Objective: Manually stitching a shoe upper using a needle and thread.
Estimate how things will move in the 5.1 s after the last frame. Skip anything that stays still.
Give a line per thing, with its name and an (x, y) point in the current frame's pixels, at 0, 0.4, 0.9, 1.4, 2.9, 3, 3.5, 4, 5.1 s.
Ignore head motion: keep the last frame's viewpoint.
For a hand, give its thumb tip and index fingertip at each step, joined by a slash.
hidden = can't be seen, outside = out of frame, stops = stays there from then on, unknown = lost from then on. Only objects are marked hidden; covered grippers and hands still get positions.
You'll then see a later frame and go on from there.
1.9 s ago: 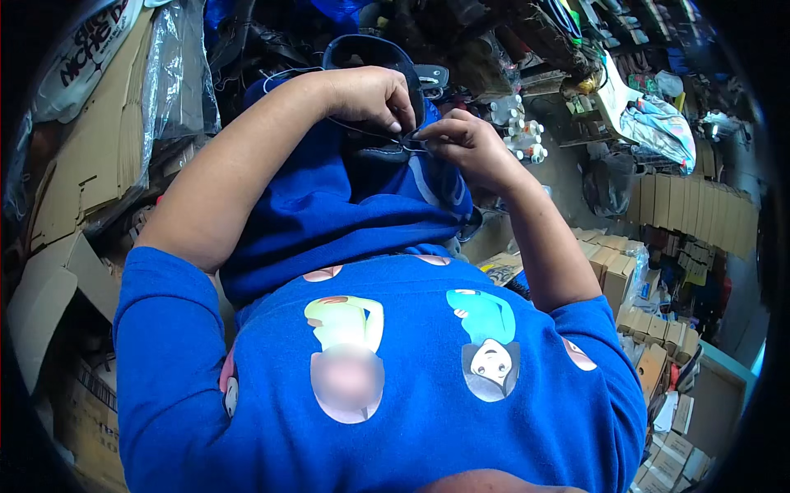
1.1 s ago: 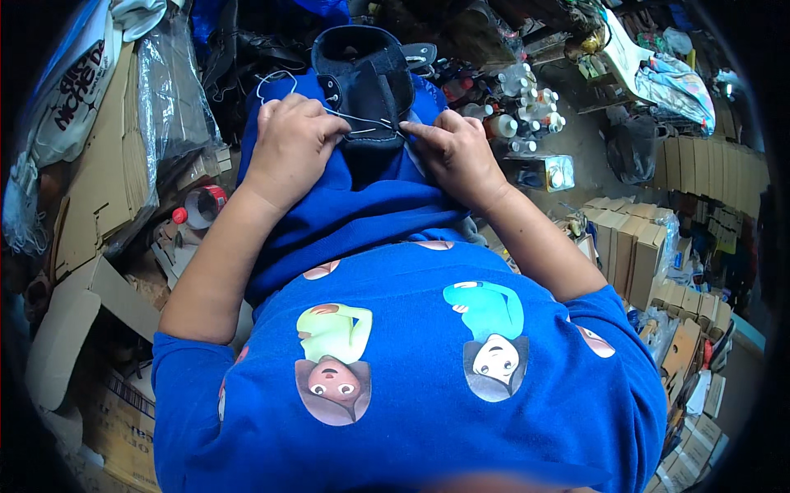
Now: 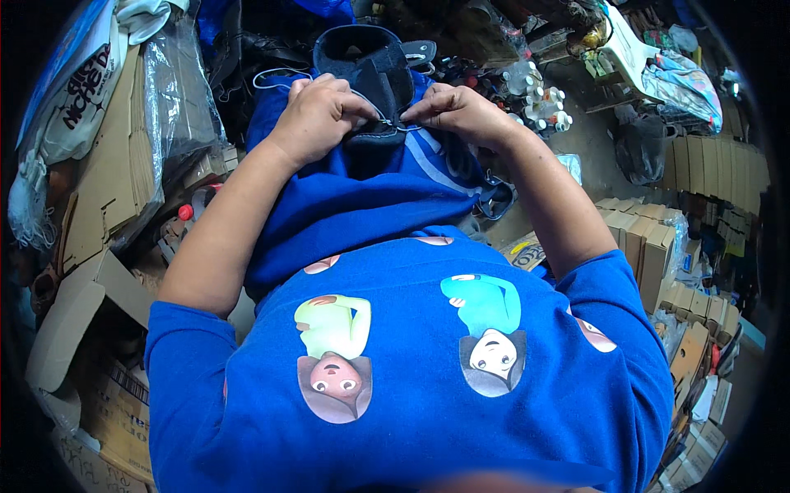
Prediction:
black leather shoe upper: (368, 84) (368, 81) (371, 82) (367, 81) (370, 79) (367, 77) (369, 72) (369, 66) (357, 80)
white thread with needles: (388, 122) (387, 121) (388, 123) (386, 122) (395, 120) (395, 120) (412, 117) (419, 110) (381, 124)
left hand: (358, 120)/(371, 116) (353, 123)/(370, 120) (355, 124)/(371, 122) (347, 130)/(364, 123) (362, 125)/(359, 118) (363, 121)/(363, 114) (387, 120)/(378, 117) (414, 139)/(382, 121) (326, 139)/(337, 135)
right hand: (419, 124)/(403, 119) (421, 127)/(405, 120) (420, 129)/(405, 121) (421, 137)/(404, 121) (417, 117)/(421, 115) (422, 124)/(423, 117) (443, 106)/(450, 107) (458, 79)/(453, 68) (431, 122)/(425, 115)

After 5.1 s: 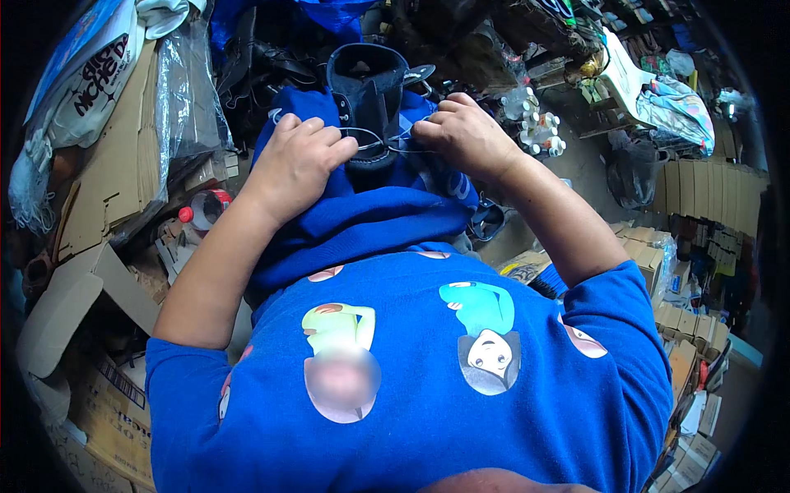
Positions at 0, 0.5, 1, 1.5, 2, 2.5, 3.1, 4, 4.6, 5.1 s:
white thread with needles: (385, 144) (381, 137) (369, 132) (403, 131) (397, 138) (398, 140) (397, 136) (389, 143) stops
left hand: (332, 155)/(342, 152) (305, 108)/(322, 118) (66, 164)/(72, 151) (384, 127)/(395, 107) (390, 136)/(392, 128) (378, 139)/(399, 134) (378, 140)/(397, 136) (378, 139)/(388, 126) (302, 133)/(304, 119) (275, 87)/(263, 124)
right hand: (432, 145)/(427, 138) (460, 55)/(437, 62) (545, 174)/(540, 167) (426, 120)/(419, 112) (420, 130)/(412, 125) (423, 149)/(409, 140) (421, 136)/(403, 133) (399, 148)/(396, 137) (510, 120)/(492, 113) (455, 162)/(469, 170)

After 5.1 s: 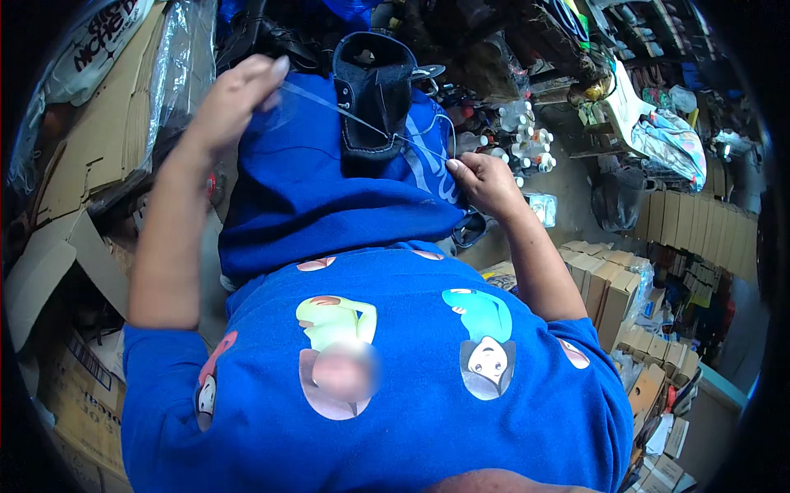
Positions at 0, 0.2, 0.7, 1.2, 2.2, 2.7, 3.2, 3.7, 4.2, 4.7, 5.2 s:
white thread with needles: (389, 136) (392, 136) (391, 133) (370, 128) (386, 139) (398, 148) (400, 145) (402, 139) (405, 138) (387, 135) (385, 132)
left hand: (282, 63)/(264, 100) (292, 26)/(282, 68) (246, 45)/(252, 62) (332, 77)/(320, 68) (397, 129)/(401, 114) (391, 125)/(394, 114) (395, 128)/(406, 122) (400, 124)/(414, 122) (391, 129)/(410, 122) (366, 84)/(400, 74) (340, 122)/(352, 115)
right hand: (448, 166)/(461, 175) (452, 177)/(467, 188) (539, 150)/(511, 142) (424, 98)/(419, 95) (401, 155)/(409, 155) (448, 159)/(448, 155) (438, 152)/(426, 140) (445, 136)/(428, 126) (438, 141)/(425, 131) (422, 146)/(410, 132) (424, 155)/(407, 137)

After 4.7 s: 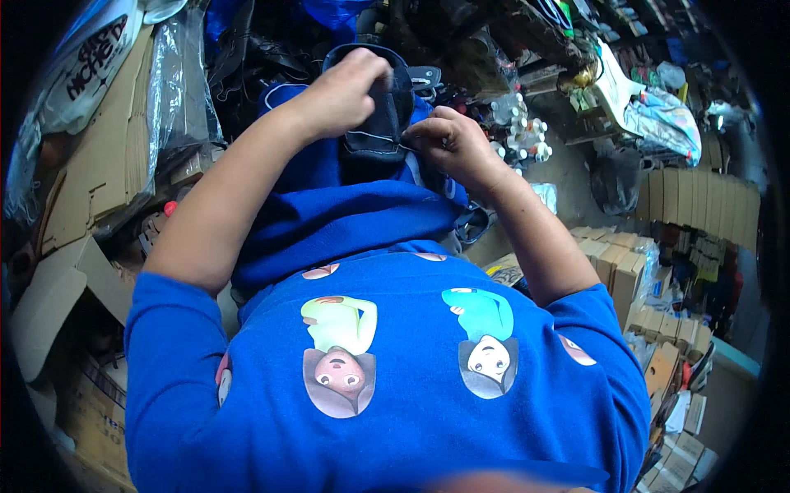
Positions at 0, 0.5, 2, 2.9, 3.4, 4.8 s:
black leather shoe upper: (375, 108) (375, 107) (381, 105) (384, 96) (388, 94) (380, 91)
left hand: (360, 91)/(392, 78) (338, 131)/(350, 122) (359, 140)/(371, 138) (367, 145)/(370, 132) (374, 139)/(374, 130) (327, 140)/(338, 137)
right hand: (421, 147)/(407, 135) (423, 157)/(405, 140) (421, 153)/(404, 139) (410, 151)/(399, 135) (397, 146)/(403, 142) (435, 132)/(427, 129)

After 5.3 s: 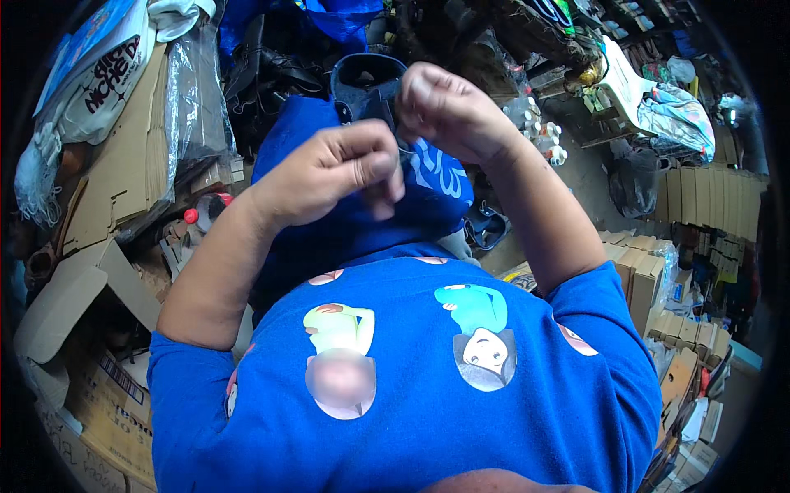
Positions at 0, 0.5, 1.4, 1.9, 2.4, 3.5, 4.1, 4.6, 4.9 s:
black leather shoe upper: (368, 94) (368, 94) (376, 107) (375, 99) (375, 101) (373, 98) (374, 110) (374, 110) (367, 109)
white thread with needles: (405, 154) (375, 145) (403, 142) (399, 146) (394, 150) (421, 135) (393, 142) stops
left hand: (392, 167)/(391, 182) (169, 192)/(161, 191) (389, 138)/(392, 124) (383, 145)/(399, 138) (376, 146)/(405, 140) (371, 148)/(371, 135) (331, 73)/(333, 105) (271, 129)/(278, 118) (368, 183)/(369, 150)
right hand: (427, 86)/(411, 103) (530, 166)/(525, 159) (432, 132)/(420, 125) (420, 153)/(413, 145) (422, 151)/(407, 147) (518, 100)/(488, 102) (435, 166)/(456, 174) (503, 127)/(483, 126) (402, 115)/(401, 88)

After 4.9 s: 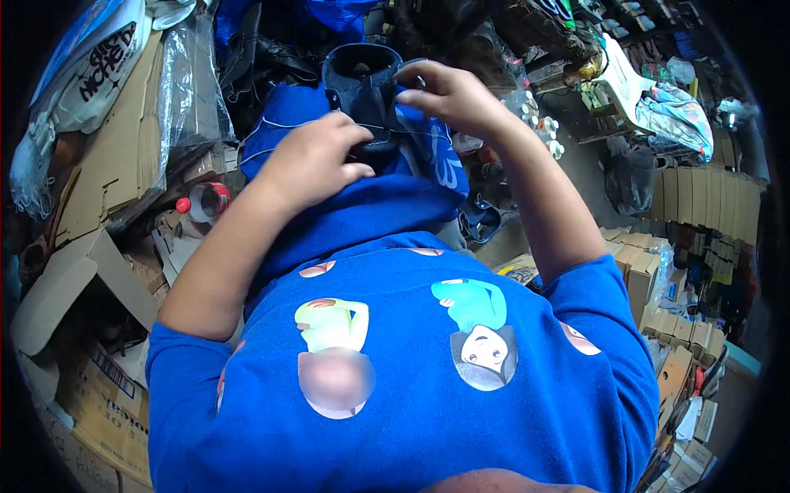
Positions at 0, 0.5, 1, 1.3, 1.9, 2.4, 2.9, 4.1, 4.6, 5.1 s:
black leather shoe upper: (365, 96) (374, 99) (384, 102) (384, 93) (376, 96) stops
white thread with needles: (385, 129) (385, 129) (385, 129) (385, 129) (424, 150) (394, 137) (379, 133) (421, 141) (410, 132) (404, 132)
left hand: (364, 171)/(366, 137) (358, 173)/(362, 156) (334, 90)/(322, 75) (402, 116)/(407, 105) (398, 129)/(395, 111) (331, 115)/(340, 105) (329, 55)/(318, 85) (392, 111)/(402, 93) (395, 113)/(401, 102) (392, 121)/(406, 108)
right hand: (401, 103)/(400, 77) (394, 136)/(409, 134) (397, 139)/(414, 141) (399, 142)/(420, 123) (463, 141)/(471, 157) (470, 97)/(462, 110) (463, 107)/(466, 142) (515, 141)/(509, 126) (437, 136)/(426, 124) (428, 136)/(420, 126)

